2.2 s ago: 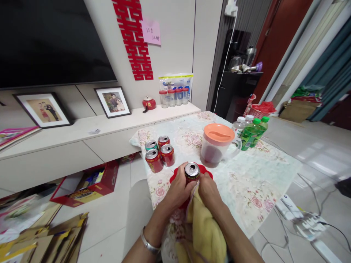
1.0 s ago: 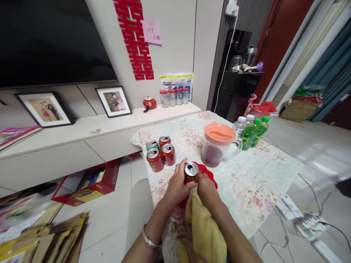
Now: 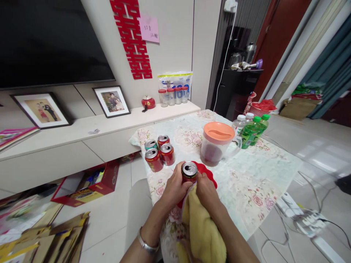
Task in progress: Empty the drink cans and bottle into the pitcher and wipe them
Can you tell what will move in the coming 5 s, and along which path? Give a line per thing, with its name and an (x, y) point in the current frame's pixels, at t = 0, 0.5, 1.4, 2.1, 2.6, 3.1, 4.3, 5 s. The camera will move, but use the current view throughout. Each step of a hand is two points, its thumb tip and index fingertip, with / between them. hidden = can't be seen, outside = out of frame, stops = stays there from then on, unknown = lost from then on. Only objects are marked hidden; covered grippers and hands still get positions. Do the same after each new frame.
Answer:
red drink can with black rim: (189, 173) (190, 173) (189, 171) (190, 170) (189, 166) stops
yellow cloth: (202, 229) (202, 226) (201, 224) (201, 222) (203, 220) (202, 218) (200, 218) (199, 222)
left hand: (189, 183)/(186, 163) (192, 182)/(189, 163) (191, 182)/(189, 162) (192, 178)/(187, 159) (189, 174)/(183, 158) (193, 170)/(185, 155) (189, 173)/(186, 154) (189, 171)/(186, 158)
right hand: (199, 181)/(193, 176) (201, 176)/(195, 166) (201, 175)/(196, 164) (201, 174)/(198, 167) (200, 169)/(193, 159) (193, 172)/(193, 168) (199, 172)/(194, 165) (192, 174)/(194, 172)

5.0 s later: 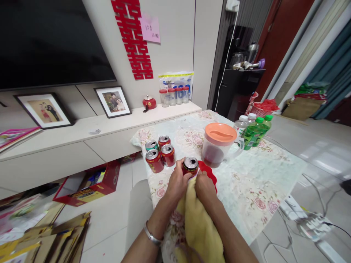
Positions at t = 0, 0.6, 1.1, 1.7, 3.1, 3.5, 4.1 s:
red drink can with black rim: (190, 167) (191, 166) (189, 167) (188, 165) (185, 159) (189, 160) (189, 157)
yellow cloth: (200, 225) (199, 223) (197, 221) (199, 221) (196, 219) (194, 220) (189, 222)
left hand: (190, 173)/(187, 159) (188, 173)/(187, 157) (189, 174)/(185, 157) (190, 174)/(186, 159) (189, 159)/(182, 151) (194, 161)/(185, 151) (200, 161)/(183, 146)
right hand: (193, 175)/(195, 173) (196, 172)/(195, 166) (199, 173)/(195, 167) (193, 173)/(187, 171) (197, 172)/(196, 161) unknown

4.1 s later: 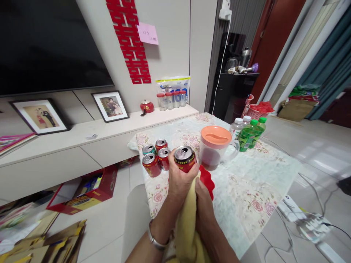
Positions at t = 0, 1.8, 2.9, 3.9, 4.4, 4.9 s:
red drink can with black rim: (185, 161) (185, 173) (173, 173) (210, 195) (231, 195) (266, 155)
yellow cloth: (186, 226) (188, 232) (173, 256) (184, 205) stops
left hand: (196, 164)/(180, 149) (195, 178)/(183, 162) (185, 173)/(167, 159) (219, 205)/(199, 180) (226, 215)/(208, 186) (221, 230)/(231, 217)
right hand: (196, 176)/(186, 177) (195, 180)/(187, 179) (163, 229)/(153, 210) (218, 205)/(217, 180) (227, 205)/(229, 182) (260, 154)/(270, 148)

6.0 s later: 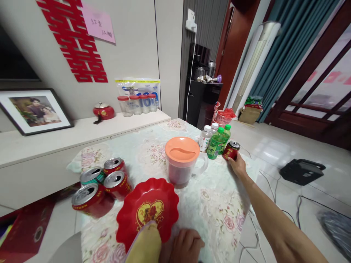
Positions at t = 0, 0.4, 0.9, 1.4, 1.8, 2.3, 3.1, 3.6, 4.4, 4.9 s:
red drink can: (118, 185) (118, 185) (118, 185) (118, 185) (119, 185) (118, 180) (146, 199) (145, 198) (148, 197) (150, 196)
clear pitcher with orange lid: (182, 161) (182, 161) (182, 161) (182, 161) (182, 161) (182, 161) (182, 161) (182, 161) (182, 163) (183, 169)
left hand: (203, 259)/(200, 246) (184, 261)/outside outside (92, 207)/(75, 180) (120, 190)/(109, 167) (117, 182)/(104, 162) (150, 201)/(143, 189) (150, 201)/(139, 186) (155, 201)/(140, 187) (154, 201)/(141, 186)
right hand: (228, 154)/(231, 152) (229, 171)/(236, 164) (228, 174)/(228, 172) (227, 175)/(228, 174) (227, 175)/(228, 174) (227, 174)/(228, 173) (227, 174)/(228, 171) (226, 177)/(226, 174) (204, 156)/(204, 164) (204, 155)/(210, 167)

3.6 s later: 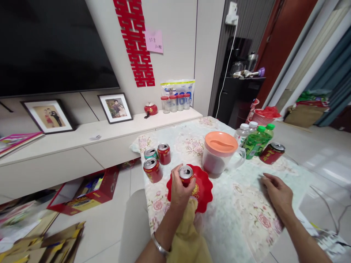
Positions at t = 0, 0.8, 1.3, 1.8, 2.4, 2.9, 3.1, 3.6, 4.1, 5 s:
clear pitcher with orange lid: (218, 154) (218, 154) (221, 158) (224, 170) (217, 173) (215, 173) stops
right hand: (264, 177)/(264, 175) (242, 150)/(241, 158) (243, 148)/(248, 161) (241, 154)/(252, 165) (221, 157)/(239, 166) (216, 157)/(234, 163) (216, 156)/(233, 162) (211, 154)/(229, 158) (210, 152)/(228, 156) (205, 150)/(225, 154)

